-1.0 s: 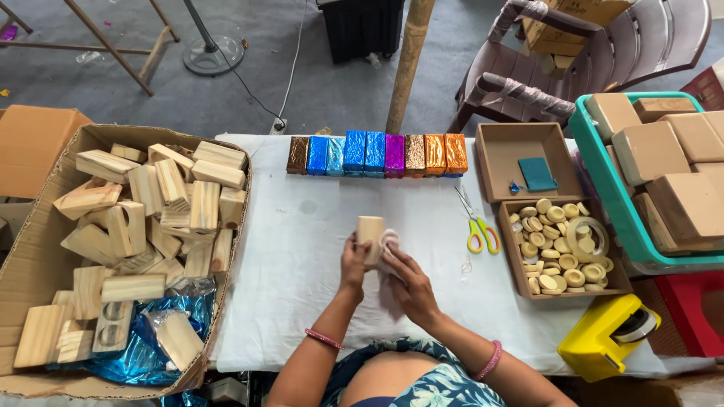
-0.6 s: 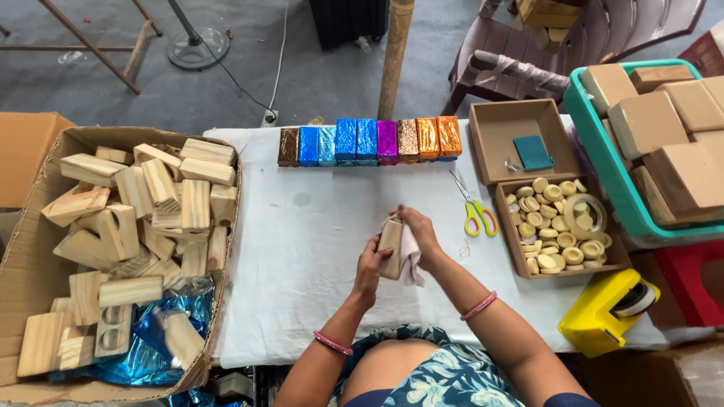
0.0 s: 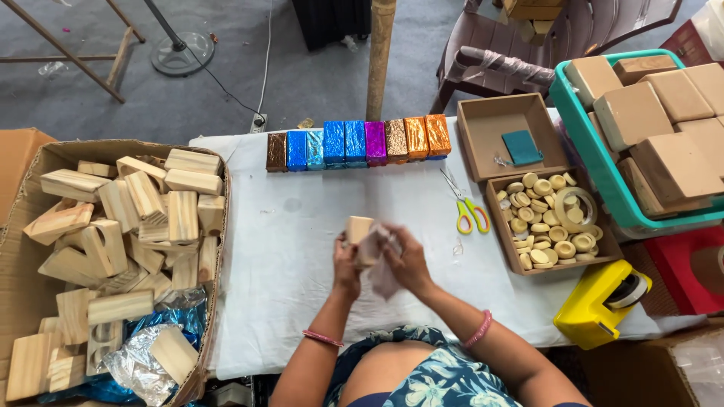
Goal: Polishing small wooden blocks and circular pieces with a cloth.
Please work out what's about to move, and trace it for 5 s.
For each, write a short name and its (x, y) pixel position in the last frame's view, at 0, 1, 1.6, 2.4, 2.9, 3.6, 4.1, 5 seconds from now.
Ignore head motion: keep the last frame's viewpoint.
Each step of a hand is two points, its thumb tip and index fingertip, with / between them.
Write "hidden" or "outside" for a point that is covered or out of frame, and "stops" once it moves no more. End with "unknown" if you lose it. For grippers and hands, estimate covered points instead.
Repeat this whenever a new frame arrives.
pale wooden block: (361, 237) (366, 237) (364, 232) (361, 225) (391, 260) (391, 254) (376, 255) (375, 261)
pale pink cloth: (381, 260) (379, 282) (376, 251) (376, 260) (409, 239) (402, 240) (401, 262) (441, 241)
left hand: (354, 242)/(345, 232) (355, 236)/(360, 224) (363, 243)/(372, 233) (358, 224)/(355, 210) (384, 257)/(385, 243) (387, 243)/(387, 235) (364, 244)/(369, 235) (367, 257)/(374, 248)
right hand: (378, 246)/(376, 233) (369, 259)/(367, 241) (386, 224)/(384, 213) (370, 254)/(376, 226) (398, 234)/(393, 220) (412, 223)/(404, 213) (399, 243)/(392, 235) (461, 226)/(447, 222)

